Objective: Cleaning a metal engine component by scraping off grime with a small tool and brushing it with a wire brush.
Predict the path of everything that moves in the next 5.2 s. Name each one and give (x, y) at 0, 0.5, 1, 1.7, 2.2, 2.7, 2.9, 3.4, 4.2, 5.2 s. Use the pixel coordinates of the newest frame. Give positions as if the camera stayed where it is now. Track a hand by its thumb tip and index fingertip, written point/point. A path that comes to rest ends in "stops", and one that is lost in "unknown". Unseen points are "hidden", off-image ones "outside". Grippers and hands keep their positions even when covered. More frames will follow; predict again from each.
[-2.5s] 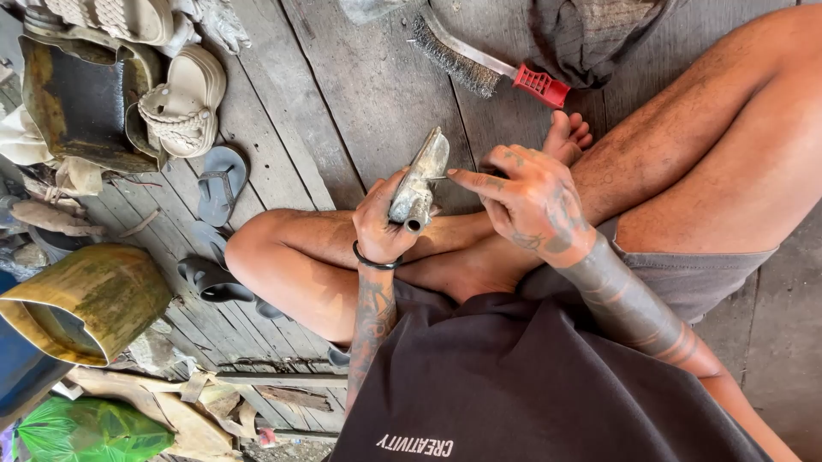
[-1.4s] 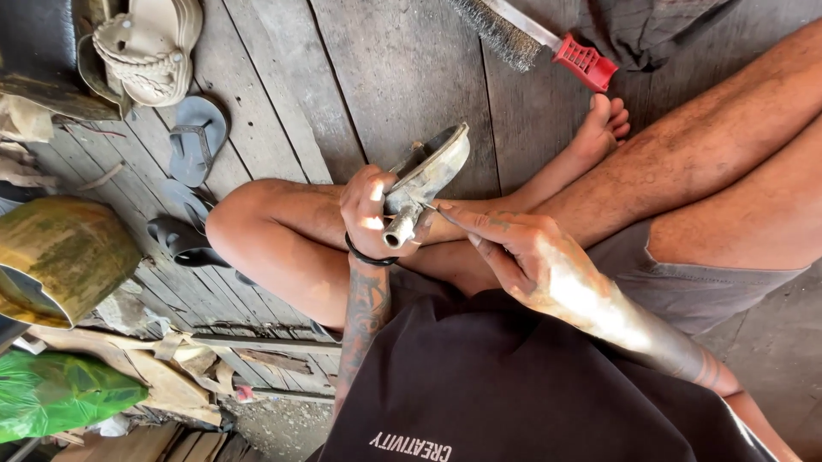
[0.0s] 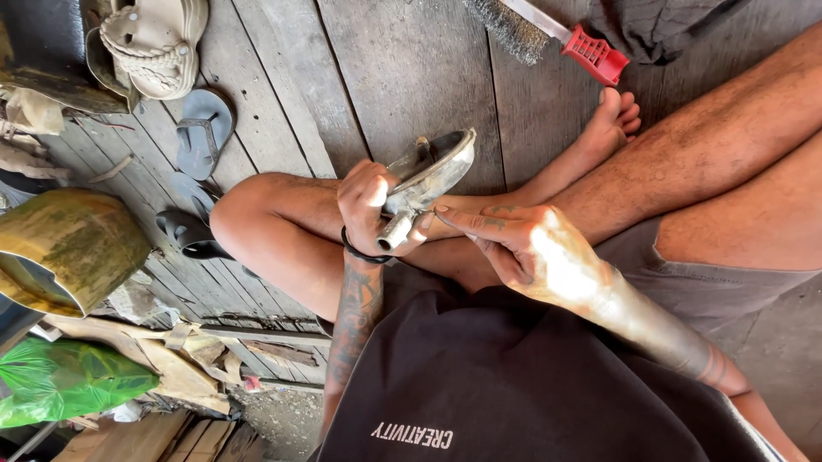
gray metal engine cover: (429, 177) (424, 174) (423, 172) (424, 170) (430, 171) (435, 173) (431, 172) (433, 168) (449, 147) (445, 157)
small thin metal scraping tool: (430, 212) (417, 196) (422, 202) (423, 194) (426, 190) (435, 195) (427, 192) (434, 189) (463, 161) (454, 178)
left hand: (423, 228)/(385, 166) (426, 202)/(397, 191) (425, 211)/(389, 188) (426, 200)/(389, 184) (431, 199)/(399, 180) (440, 204)/(403, 183) (428, 197)/(393, 188) (437, 192)/(399, 178) (459, 164)/(415, 160) (440, 202)/(420, 176)
right hand: (460, 223)/(425, 205) (468, 221)/(430, 196) (455, 221)/(419, 205) (460, 211)/(429, 201) (470, 211)/(440, 198) (472, 215)/(443, 204) (465, 210)/(434, 201) (475, 211)/(444, 199) (501, 200)/(476, 161) (504, 207)/(470, 175)

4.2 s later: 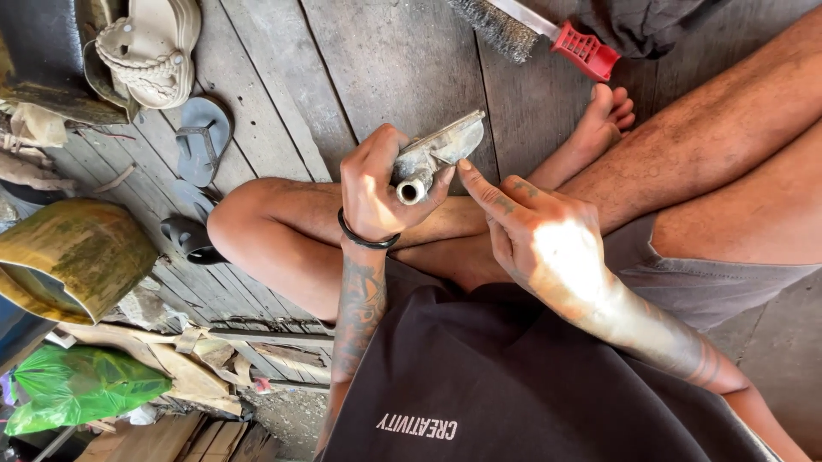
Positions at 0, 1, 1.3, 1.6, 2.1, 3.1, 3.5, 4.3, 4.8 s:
gray metal engine cover: (438, 151) (436, 160) (441, 158) (436, 155) (427, 149) (427, 141) (415, 150) (431, 162) (427, 156)
small thin metal scraping tool: (452, 164) (444, 182) (455, 182) (452, 178) (452, 174) (442, 153) (444, 153) (451, 165) (448, 157)
left hand: (449, 168)/(404, 165) (432, 206)/(412, 180) (445, 193)/(417, 179) (441, 190)/(410, 182) (442, 183)/(398, 171) (433, 164)/(405, 166) (433, 167)/(397, 134) (446, 173)/(427, 138) (439, 166)/(417, 129)
right hand: (492, 202)/(465, 164) (495, 209)/(459, 179) (498, 210)/(468, 177) (501, 216)/(465, 178) (501, 214)/(468, 173) (489, 177)/(457, 157) (489, 182)/(459, 160) (500, 201)/(454, 164) (498, 191)/(454, 157)

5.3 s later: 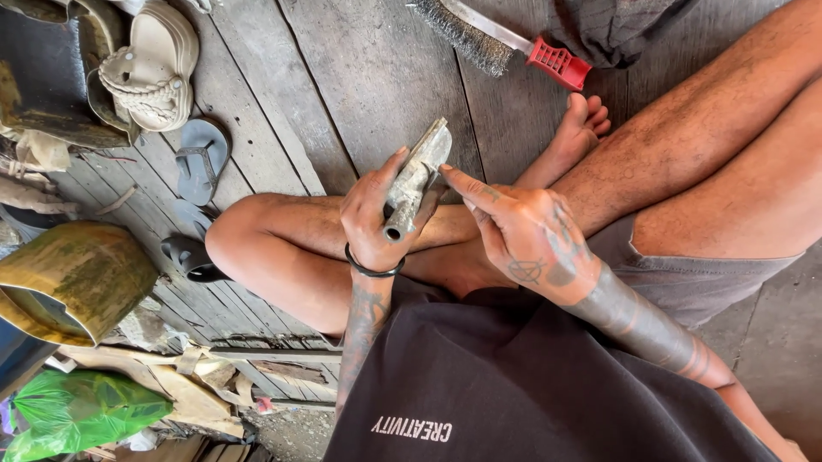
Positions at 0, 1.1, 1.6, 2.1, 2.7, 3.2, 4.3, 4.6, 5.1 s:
small thin metal scraping tool: (435, 168) hidden hidden hidden (434, 177) hidden (423, 200) (423, 199) (433, 192)
left hand: (432, 186)/(403, 149) (440, 188)/(412, 156) (444, 182)/(413, 152) (438, 182)/(406, 152) (430, 183)/(406, 155) (428, 187)/(403, 158) (421, 201)/(399, 173) (421, 201)/(402, 175) (427, 201)/(412, 184)
right hand: (475, 200)/(445, 167) (498, 204)/(459, 162) (498, 194)/(464, 152) (494, 205)/(455, 166) (479, 202)/(439, 176) (490, 181)/(458, 154) (463, 224)/(433, 207) (456, 218)/(433, 204) (472, 207)/(445, 197)

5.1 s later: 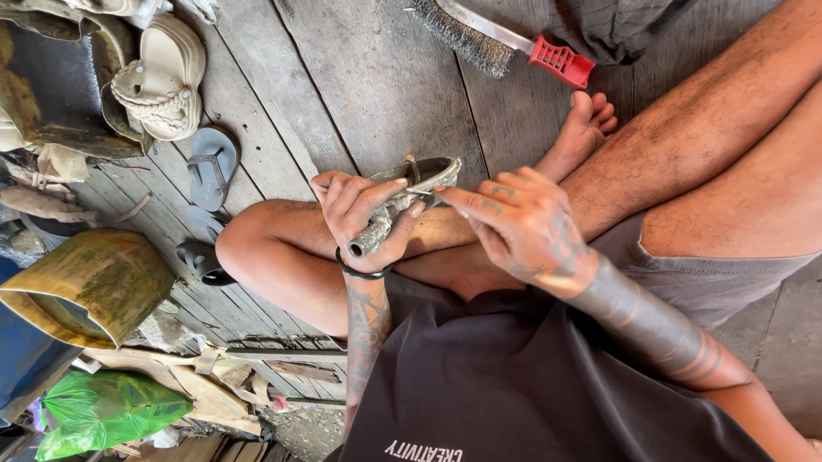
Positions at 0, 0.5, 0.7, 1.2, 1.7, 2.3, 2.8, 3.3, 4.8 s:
small thin metal scraping tool: (428, 193) (436, 199) (441, 195) (470, 185) (464, 200) (471, 193) (462, 199) (460, 198) (452, 203)
left hand: (423, 201)/(408, 184) (432, 203)/(414, 180) (430, 204)/(412, 181) (423, 215)/(406, 196) (425, 220)/(416, 204) (428, 218)/(417, 203) (427, 217)/(417, 204) (426, 217)/(416, 204) (417, 218)/(406, 200)
right hand: (467, 207)/(440, 196) (470, 194)/(448, 197) (473, 192)/(453, 201) (489, 182)/(488, 184) (487, 195)/(497, 205) (493, 190)/(501, 197) (482, 195)/(483, 202) (472, 192)/(475, 204) (466, 196)/(465, 196)

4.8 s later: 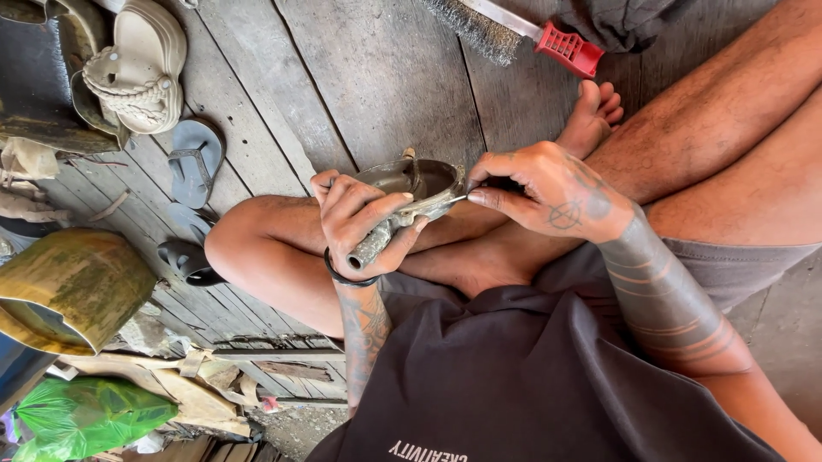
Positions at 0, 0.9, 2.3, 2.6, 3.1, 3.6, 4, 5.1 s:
gray metal engine cover: (410, 193) (371, 189) (380, 190) (367, 182) (384, 166) (383, 181) (407, 175) (372, 118)
small thin metal scraping tool: (461, 198) (469, 151) (440, 150) (460, 124) (475, 129) (471, 139) (480, 144) (479, 109)
left hand: (427, 214)/(416, 195) (348, 202)/(342, 182) (367, 185)/(356, 179) (334, 175)/(331, 171) (346, 189)/(344, 177) (348, 221)/(316, 151) (394, 213)/(378, 178) (367, 143)/(363, 146)
right hand: (477, 191)/(475, 191) (483, 153)/(487, 149) (458, 163)/(439, 159) (475, 136)/(465, 124) (452, 136)/(442, 113) (442, 147)/(440, 129) (450, 146)/(447, 131) (478, 129)/(465, 125)

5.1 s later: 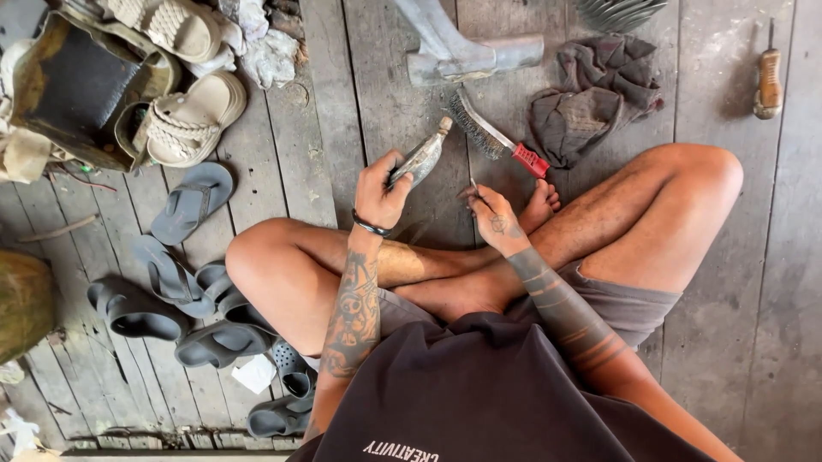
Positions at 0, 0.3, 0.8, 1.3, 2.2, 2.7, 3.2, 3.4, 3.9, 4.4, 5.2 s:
gray metal engine cover: (419, 159) (427, 160) (435, 158) stops
small thin metal scraping tool: (473, 185) (470, 176) (456, 192) stops
left hand: (411, 174)/(404, 178) (433, 180)/(428, 178) (451, 182)/(445, 184) (452, 185)/(444, 184) (456, 188)/(446, 188) (460, 185)/(442, 191) (452, 190)/(433, 197) stops
right hand: (471, 197)/(461, 195) (478, 181)/(456, 190) (463, 201)/(460, 209) (461, 201)/(454, 211) (465, 201)/(463, 214) (468, 201)/(466, 211) (462, 201)/(461, 210) stops

